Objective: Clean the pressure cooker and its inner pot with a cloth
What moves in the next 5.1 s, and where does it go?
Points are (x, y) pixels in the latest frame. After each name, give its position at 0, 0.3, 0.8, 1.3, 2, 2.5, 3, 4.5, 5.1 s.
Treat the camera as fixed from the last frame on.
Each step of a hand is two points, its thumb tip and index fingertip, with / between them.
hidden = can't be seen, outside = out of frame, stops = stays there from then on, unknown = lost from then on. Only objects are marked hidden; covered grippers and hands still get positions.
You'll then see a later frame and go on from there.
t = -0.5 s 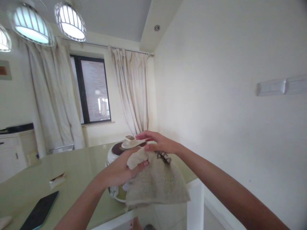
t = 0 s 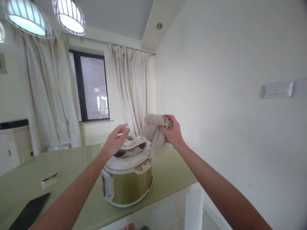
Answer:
beige patterned cloth: (155, 131) (140, 146) (135, 147) (129, 151) (129, 148) (128, 146) hidden (129, 144) (134, 142)
left hand: (131, 131)/(128, 126) (127, 140)/(126, 135) (127, 140)/(125, 135) (119, 148)/(122, 139) (116, 140)/(116, 136) (117, 139)/(116, 137) (118, 140)/(117, 137) (116, 139)/(117, 138) (113, 139)/(115, 137)
right hand: (159, 128)/(162, 118) (146, 153)/(142, 141) (140, 157)/(136, 138) (130, 161)/(130, 150) (131, 155)/(131, 148) (128, 154)/(131, 147) unknown

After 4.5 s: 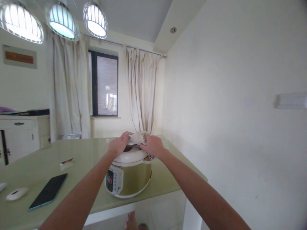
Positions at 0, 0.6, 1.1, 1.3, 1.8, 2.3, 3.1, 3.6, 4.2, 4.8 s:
beige patterned cloth: (139, 139) (143, 138) (116, 137) (98, 137) (126, 132) (124, 133) (115, 135) (111, 138) stops
left hand: (128, 133)/(127, 133) (125, 133)/(126, 132) (113, 133)/(115, 133) (99, 130)/(95, 128) (127, 135)/(129, 134) (127, 136)/(126, 134) (120, 138)/(119, 139) (115, 140)/(114, 140) stops
right hand: (140, 144)/(145, 141) (141, 143)/(145, 142) (121, 125)/(124, 130) (127, 131)/(128, 128) (137, 129)/(134, 133) (132, 132)/(132, 136) (126, 137)/(130, 135) stops

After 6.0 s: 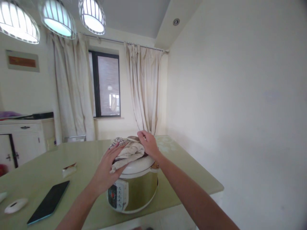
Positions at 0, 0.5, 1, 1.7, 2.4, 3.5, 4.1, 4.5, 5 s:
beige patterned cloth: (127, 152) (126, 148) (133, 153) (133, 163) (141, 155) (141, 158) (147, 155) (143, 157) (147, 153)
left hand: (126, 161)/(125, 146) (134, 168)/(140, 156) (139, 174)/(150, 160) (118, 159)/(122, 148) (118, 156)/(125, 149) stops
right hand: (138, 132)/(137, 134) (118, 166)/(121, 150) (127, 153)/(132, 151) (129, 157)/(134, 147) (143, 148)/(149, 143) (143, 147)/(142, 143) (147, 146)/(146, 142) (138, 155)/(143, 143) (141, 146)/(145, 142)

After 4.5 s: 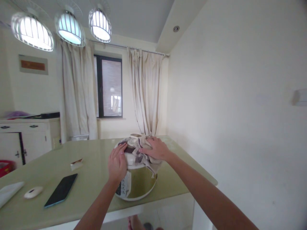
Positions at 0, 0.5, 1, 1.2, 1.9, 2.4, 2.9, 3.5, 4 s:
beige patterned cloth: (144, 153) (148, 150) (152, 150) (145, 152) (146, 154) (149, 152) (154, 148) (151, 154) (150, 152)
right hand: (140, 151)/(144, 141) (142, 144)/(146, 140) (147, 140)/(150, 141) (138, 150)/(145, 140) (141, 153)/(143, 145) (142, 144)/(146, 143) (148, 141)/(150, 141) (145, 148)/(146, 144) (142, 145)/(145, 143)

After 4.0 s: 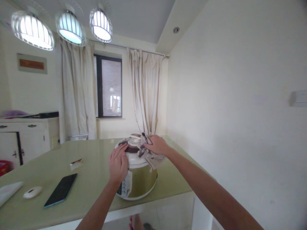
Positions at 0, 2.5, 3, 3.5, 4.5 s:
beige patterned cloth: (150, 151) (129, 165) (128, 158) (126, 136) (118, 140)
left hand: (124, 152)/(129, 146) (115, 142)/(111, 133) (127, 146)/(126, 139) (134, 132)/(135, 130) (124, 137)/(123, 136)
right hand: (143, 144)/(146, 142) (120, 159)/(122, 146) (143, 133)/(141, 129) (142, 136)/(136, 133) (140, 135)/(135, 134)

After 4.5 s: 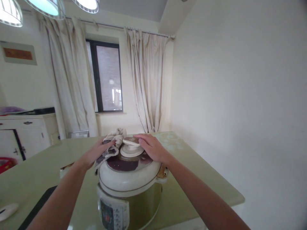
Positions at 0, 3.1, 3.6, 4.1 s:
beige patterned cloth: (111, 145) hidden (113, 175) (105, 174)
right hand: (139, 139)/(132, 137) (135, 135)/(136, 131) stops

